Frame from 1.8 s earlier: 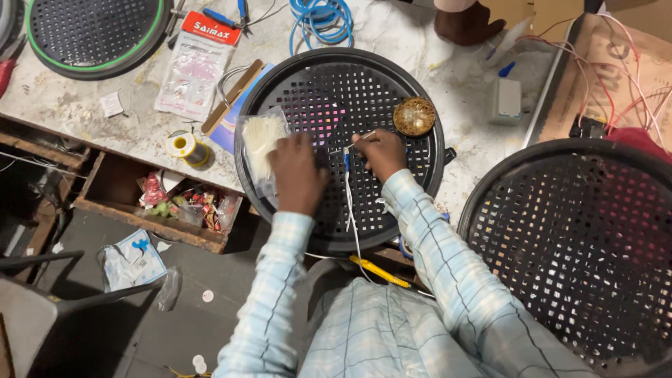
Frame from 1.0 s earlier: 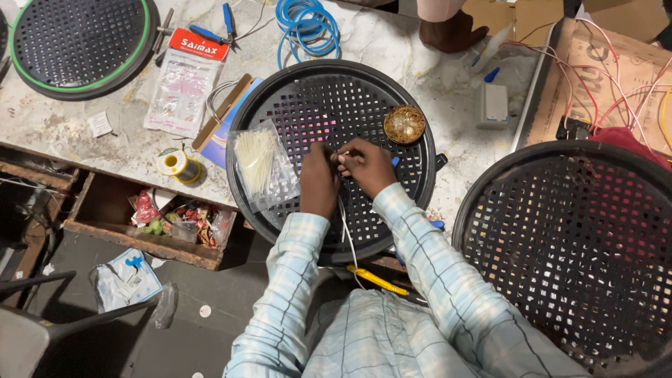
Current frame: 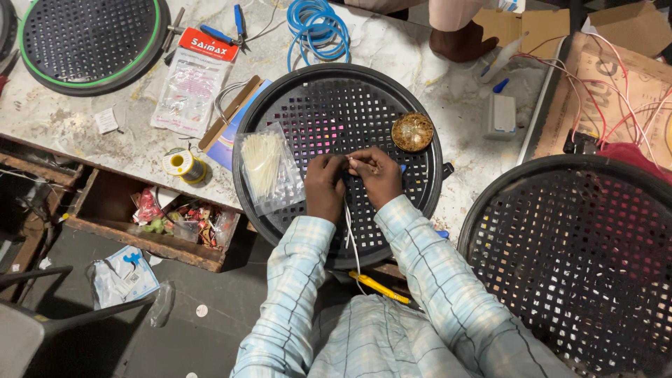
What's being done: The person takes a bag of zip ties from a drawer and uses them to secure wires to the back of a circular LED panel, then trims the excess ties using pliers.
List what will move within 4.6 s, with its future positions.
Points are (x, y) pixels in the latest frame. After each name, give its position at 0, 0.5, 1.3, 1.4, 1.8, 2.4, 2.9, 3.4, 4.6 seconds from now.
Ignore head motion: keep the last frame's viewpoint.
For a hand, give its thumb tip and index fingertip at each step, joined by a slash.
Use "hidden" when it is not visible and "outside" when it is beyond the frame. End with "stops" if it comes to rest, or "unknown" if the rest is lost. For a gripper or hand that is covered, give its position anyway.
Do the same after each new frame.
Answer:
left hand: (336, 175)/(342, 158) (336, 175)/(341, 156) (335, 181)/(339, 163) (338, 177)/(334, 163) (344, 176)/(335, 178) (344, 171)/(336, 175) (343, 170)/(340, 174) stops
right hand: (351, 162)/(351, 158) (350, 164)/(349, 157) (350, 162)/(351, 162) (353, 159)/(351, 161) (353, 157)/(357, 159) (353, 152)/(351, 146) (356, 153)/(372, 132) (349, 151)/(365, 130) (352, 151)/(361, 149)

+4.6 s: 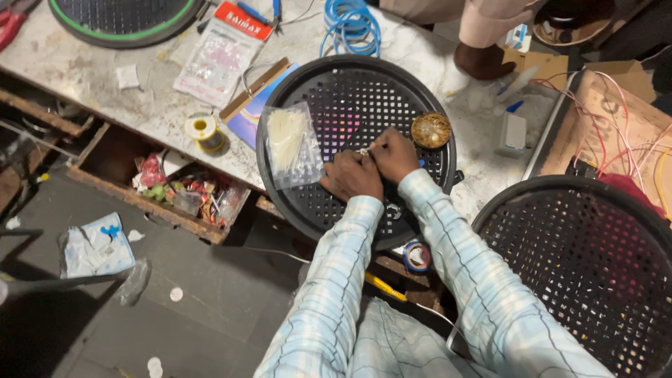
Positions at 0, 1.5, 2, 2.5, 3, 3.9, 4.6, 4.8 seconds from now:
clear bag of white zip ties: (293, 145) (282, 130) (285, 131) (288, 133) (297, 136) stops
white zip tie: hidden hidden hidden hidden (391, 186) (401, 217) (401, 221) (401, 224)
left hand: (365, 157)/(362, 161) (290, 164)/(269, 138) (290, 167)/(275, 144) (294, 165)/(276, 142) (304, 186)/(274, 178) (345, 220)/(352, 215) (327, 209)/(355, 211) (326, 209)/(354, 211)
right hand: (371, 143)/(378, 143) (297, 132)/(298, 127) (290, 125)/(306, 130) (295, 126)/(296, 131) (395, 173)/(396, 162) (411, 217)/(411, 214) (406, 219)/(407, 220) (405, 221)/(408, 224)

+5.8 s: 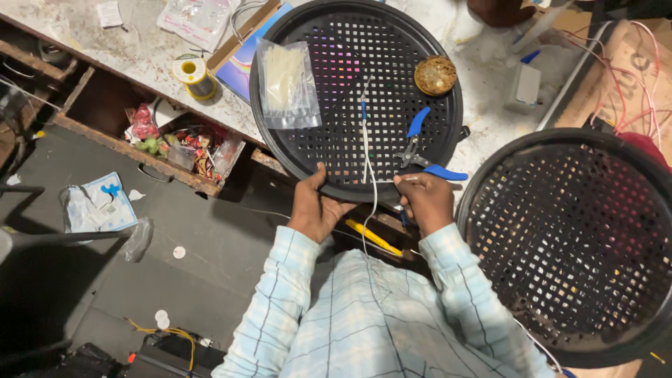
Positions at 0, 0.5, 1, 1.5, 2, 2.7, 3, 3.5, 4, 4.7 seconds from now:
white zip tie: (392, 182) (390, 179) (382, 181) (376, 175) (366, 170) (360, 179) (366, 173) stops
left hand: (319, 164)/(345, 164) (316, 164)/(340, 163) (334, 172)/(340, 166) (325, 174)/(322, 184) (342, 178)/(340, 165) (354, 179)/(346, 162) (356, 184)/(359, 171) (357, 191)/(361, 171) stops
right hand: (395, 179)/(396, 181) (393, 177)/(395, 181) (387, 176)/(391, 180) (371, 177)/(376, 176) (370, 175)/(377, 175) (369, 181)/(367, 173) (368, 174)/(378, 162) (373, 171)/(390, 164) (373, 175)/(384, 164) (371, 175)/(372, 167)

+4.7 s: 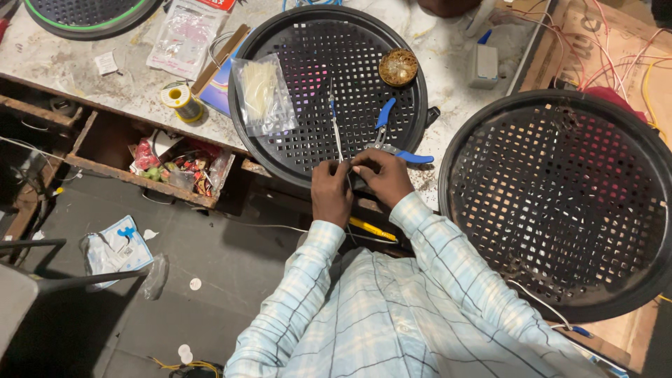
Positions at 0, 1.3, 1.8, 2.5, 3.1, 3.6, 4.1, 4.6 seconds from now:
right hand: (356, 169)/(355, 161) (356, 166)/(369, 152) (355, 167)/(365, 153) (355, 168)/(363, 152) (352, 169)/(353, 161) (351, 171)/(352, 164) (352, 162)/(362, 142) (358, 164)/(362, 145)

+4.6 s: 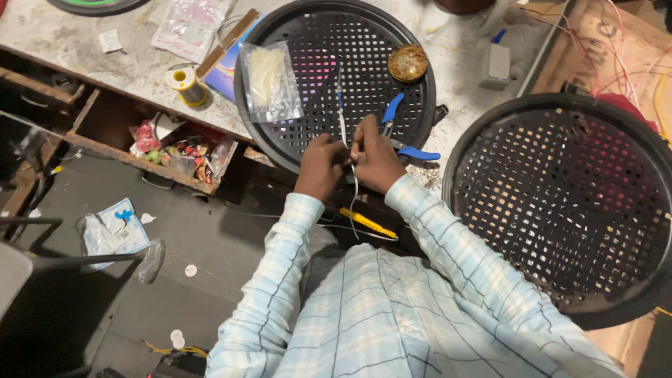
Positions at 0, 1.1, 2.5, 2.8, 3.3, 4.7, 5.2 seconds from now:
clear bag of white zip ties: (270, 82) (270, 82) (270, 82) (270, 82) (270, 82) (268, 64) (267, 70)
left hand: (339, 164)/(344, 155) (344, 171)/(335, 163) (350, 175)/(343, 163) (347, 170)/(342, 163) (345, 170)/(344, 171) (282, 86)/(277, 82) (286, 80)/(277, 75)
right hand: (357, 156)/(362, 137) (355, 159)/(361, 155) (353, 164)/(360, 167) (352, 158)/(360, 160) (365, 158)/(364, 161) (397, 142)/(400, 139) (391, 141)/(395, 138)

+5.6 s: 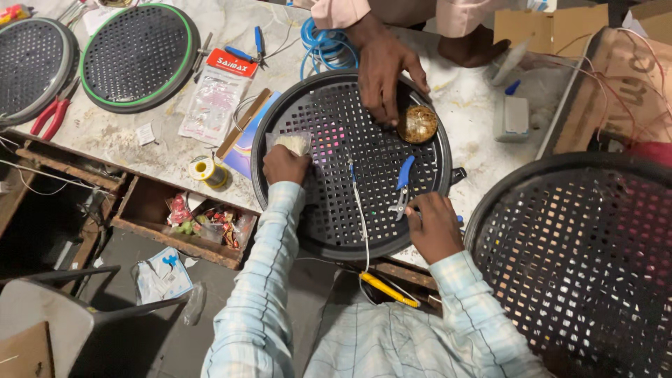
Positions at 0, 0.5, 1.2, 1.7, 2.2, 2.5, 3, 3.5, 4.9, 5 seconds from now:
clear bag of white zip ties: (289, 153) (298, 167) stops
white zip tie: hidden hidden (338, 208) (388, 197) (383, 183) (388, 181) (391, 183) (380, 190) (369, 187) (369, 188)
left hand: (307, 157)/(295, 159) (304, 162)/(297, 166) (330, 207)/(319, 181) (304, 224)/(268, 232) (291, 233)/(297, 225) (350, 234)/(339, 218) (309, 209)/(333, 191) (309, 231)/(314, 228) (360, 197)/(362, 187) (361, 197)/(362, 187)
right hand: (410, 212)/(413, 209) (408, 211)/(413, 207) (382, 215)/(382, 207) (384, 202)/(386, 199) (378, 185)/(385, 184) (385, 182)/(395, 182) (385, 184)/(394, 183) (376, 195)/(380, 194) (374, 189)/(375, 186) (374, 189)/(374, 185)

